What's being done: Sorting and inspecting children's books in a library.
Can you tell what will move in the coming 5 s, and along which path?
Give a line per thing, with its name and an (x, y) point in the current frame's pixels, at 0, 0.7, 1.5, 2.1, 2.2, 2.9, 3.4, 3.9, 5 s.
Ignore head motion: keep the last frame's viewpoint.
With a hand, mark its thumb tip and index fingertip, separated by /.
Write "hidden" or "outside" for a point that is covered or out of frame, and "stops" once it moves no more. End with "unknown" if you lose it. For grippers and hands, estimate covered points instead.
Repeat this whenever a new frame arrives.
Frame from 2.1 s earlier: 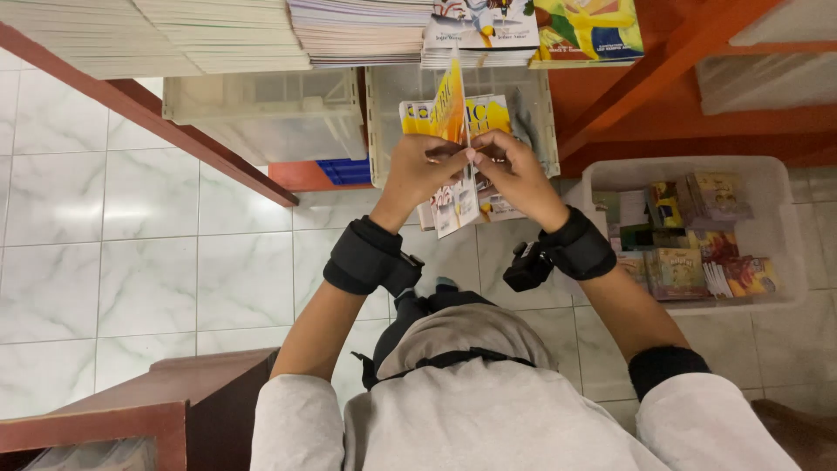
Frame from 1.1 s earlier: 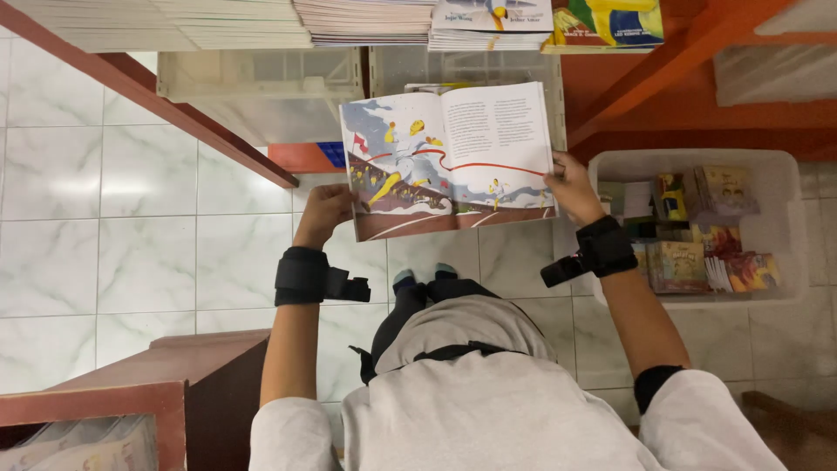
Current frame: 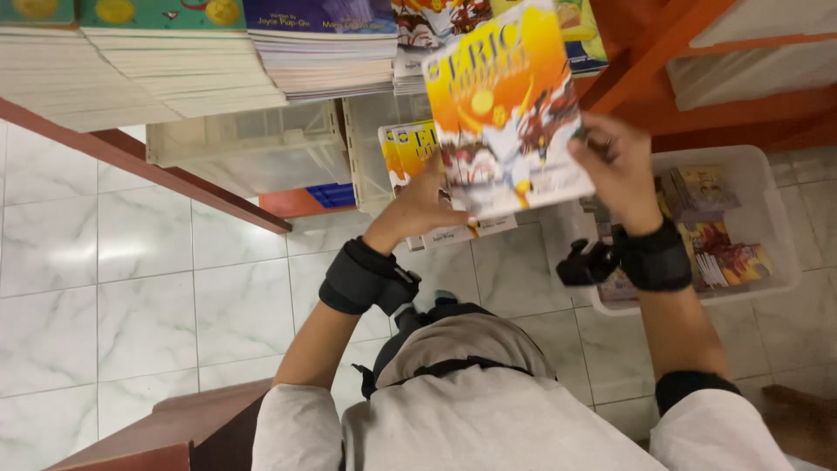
Eric Liddell picture book: (507, 111) (458, 39) (440, 0) (447, 19) stops
small grey wiping cloth: (509, 142) (509, 142) (509, 142) (509, 142) (516, 147) (443, 211) (420, 226) (427, 193) (412, 191)
left hand: (472, 217)/(470, 147) (431, 125)/(424, 92) (446, 119)/(429, 72) (420, 151)/(404, 126) (412, 177)/(396, 163) (425, 201)/(409, 163) (418, 183)/(410, 162) (409, 182)/(408, 164) (422, 212)/(409, 155)
right hand: (568, 148)/(565, 126) (483, 93)/(494, 54) (463, 73)/(443, 43) (508, 121)/(503, 97) (506, 148)/(500, 111) (467, 243)/(448, 227) (451, 249)/(423, 227) (446, 229)/(429, 205) (449, 232)/(424, 200)

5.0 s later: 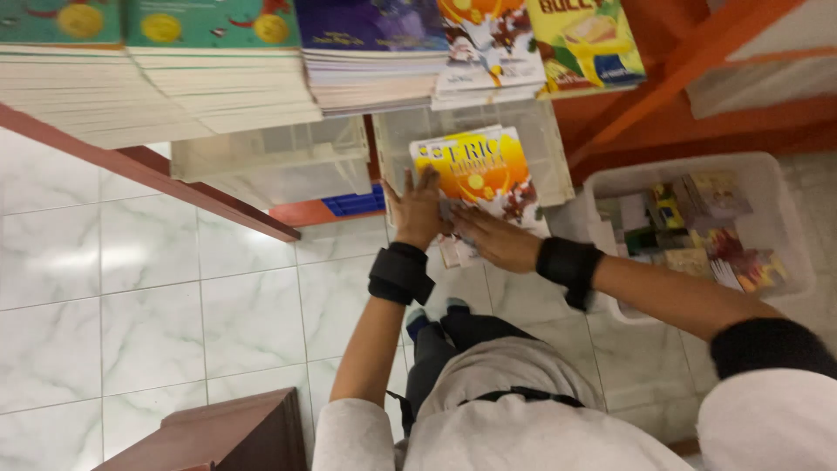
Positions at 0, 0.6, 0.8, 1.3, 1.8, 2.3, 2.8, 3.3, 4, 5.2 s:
Eric Liddell picture book: (480, 187) (480, 187) (480, 187) (480, 187) (480, 187) (480, 187) (480, 187) (480, 187) (469, 193) (500, 185)
small grey wiping cloth: (451, 213) (431, 172) (488, 136) (428, 173) (462, 163) (509, 149) (484, 234) (467, 210) (520, 171) (583, 205)
left hand: (447, 229)/(434, 171) (448, 229)/(433, 174) (449, 230)/(431, 174) (451, 225)/(425, 156) (454, 179)/(429, 169) (440, 205)/(430, 166) (431, 205)/(426, 167) (435, 205)/(427, 167) (435, 202)/(424, 186) (452, 204)/(450, 180)
right hand: (478, 250)/(453, 218) (469, 203)/(444, 175) (492, 165)/(485, 129) (449, 204)/(425, 176) (484, 188)/(452, 167) (532, 191)/(496, 157) (514, 252)/(475, 247) (462, 230)/(440, 216) (517, 206)/(506, 168) (547, 193)/(542, 182)

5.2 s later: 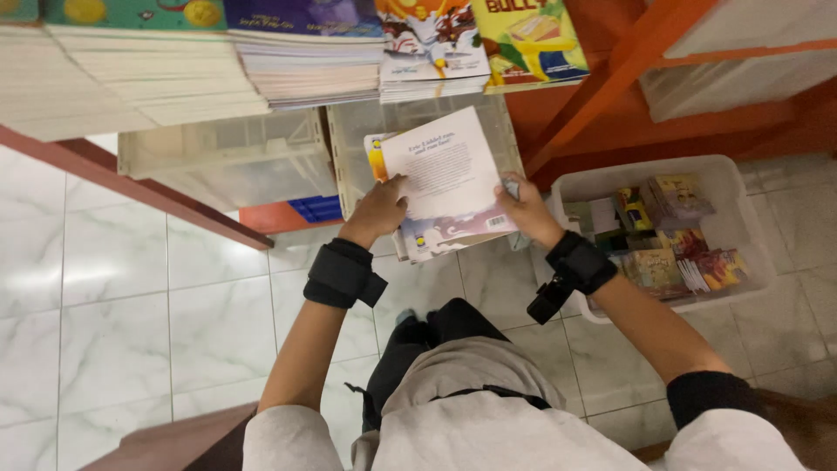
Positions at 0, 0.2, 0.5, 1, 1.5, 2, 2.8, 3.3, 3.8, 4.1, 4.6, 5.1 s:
Eric Liddell picture book: (447, 181) (433, 191) stops
small grey wiping cloth: (513, 196) (499, 186) (468, 135) (443, 164) (420, 213) (450, 129) (381, 160) (420, 226) (421, 238) (450, 137) (443, 161) (432, 192)
left hand: (404, 200)/(402, 177) (395, 213)/(400, 187) (397, 224)/(401, 184) (397, 230)/(390, 180) (398, 229)/(391, 178) (398, 228)/(391, 176) (397, 226)/(377, 156) (390, 199)/(390, 174) (389, 197)/(386, 170) (403, 229)/(389, 172) (412, 224)/(387, 171) (414, 235)/(391, 169)
right hand: (494, 189)/(492, 179) (490, 190)/(494, 174) (463, 151)/(465, 129) (471, 190)/(447, 165) (453, 239)/(423, 223) (462, 151)/(452, 123) (418, 191)/(381, 168) (453, 233)/(426, 220) (450, 254)/(415, 239) (477, 164)/(454, 129) (453, 201)/(442, 156) (455, 215)/(435, 188)

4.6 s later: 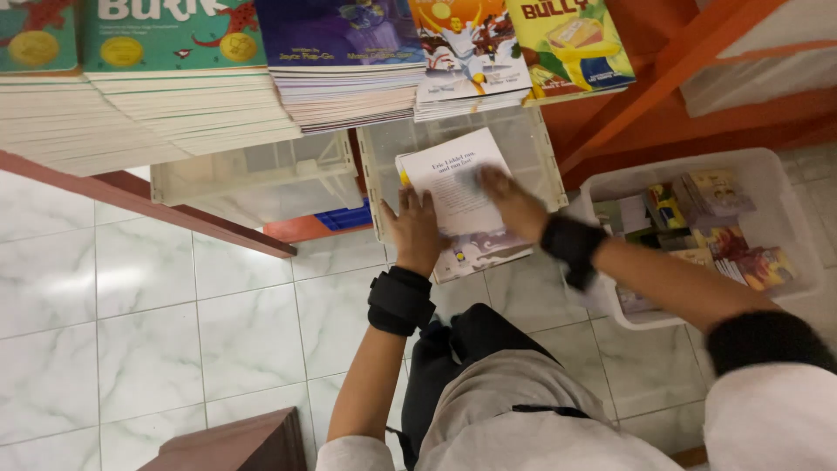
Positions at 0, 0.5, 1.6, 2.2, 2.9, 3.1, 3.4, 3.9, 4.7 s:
Eric Liddell picture book: (463, 201) (463, 201) (481, 188) (471, 201) (477, 202) (477, 202) (477, 202) (491, 191) (461, 187)
small grey wiping cloth: (481, 178) (472, 211) (511, 196) (443, 230) (462, 216) (523, 158) (538, 159) (551, 176) (551, 176)
left hand: (450, 244)/(423, 191) (454, 255)/(429, 189) (517, 214)/(500, 197) (424, 226)/(418, 193) (440, 245)/(439, 210) (438, 247)/(434, 210) (445, 248)/(433, 206) (480, 245)/(478, 230) (471, 206)/(469, 211)
right hand: (491, 218)/(480, 173) (494, 232)/(473, 205) (506, 202)/(500, 150) (469, 260)/(444, 244) (499, 253)/(462, 230) (532, 195)/(514, 169) (527, 194)/(533, 192) (540, 196)/(534, 182) (484, 212)/(471, 207)

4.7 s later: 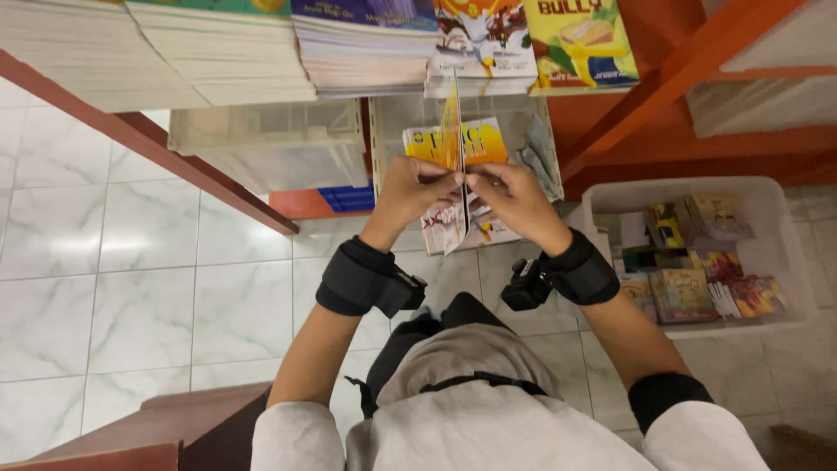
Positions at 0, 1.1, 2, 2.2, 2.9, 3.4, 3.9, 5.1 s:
Eric Liddell picture book: (455, 160) (447, 190) (533, 121) (517, 81) (479, 23) (472, 16) (471, 16) (469, 26)
small grey wiping cloth: (536, 154) (536, 154) (536, 154) (536, 154) (536, 154) (536, 154) (536, 154) (442, 209)
left hand: (461, 176)/(459, 183) (353, 222)/(360, 230) (496, 228)/(481, 182) (479, 185)/(469, 138) (465, 126)/(453, 76) (461, 119)/(446, 78) (460, 115)/(446, 79) (429, 216)/(404, 175)
right hand: (472, 182)/(462, 179) (547, 206)/(546, 193) (613, 166)/(615, 138) (591, 117)/(595, 117) (517, 89)/(525, 65) (499, 93)/(490, 60) (500, 91)/(489, 53) (465, 234)/(443, 205)

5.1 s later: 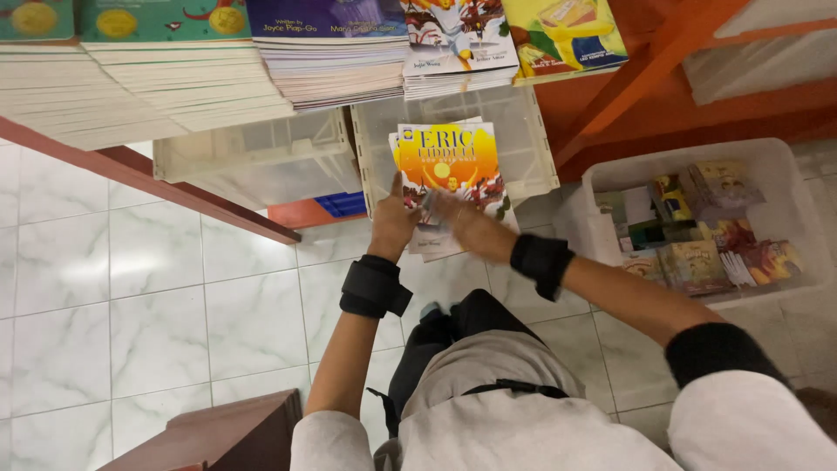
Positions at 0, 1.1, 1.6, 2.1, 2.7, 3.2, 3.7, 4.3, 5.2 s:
Eric Liddell picture book: (454, 183) (454, 183) (454, 183) (454, 183) (454, 183) (454, 183) (433, 178) (473, 137) (464, 191)
small grey wiping cloth: (434, 205) (421, 182) (423, 127) (441, 149) (427, 230) (432, 216) (431, 199) (518, 228) (461, 148)
left hand: (423, 212)/(393, 173) (410, 211)/(391, 175) (408, 209)/(386, 173) (410, 206)/(402, 191) (399, 192)/(396, 206) (418, 212)/(409, 198) (394, 206)/(376, 199) (474, 177)/(481, 160) (406, 207)/(414, 188)
right hand: (461, 226)/(436, 201) (446, 214)/(411, 183) (449, 144)/(417, 116) (465, 181)/(427, 150) (448, 239)/(429, 222) (467, 235)/(435, 211) (448, 222)/(440, 187) (500, 188)/(500, 129) (482, 171)/(468, 148)

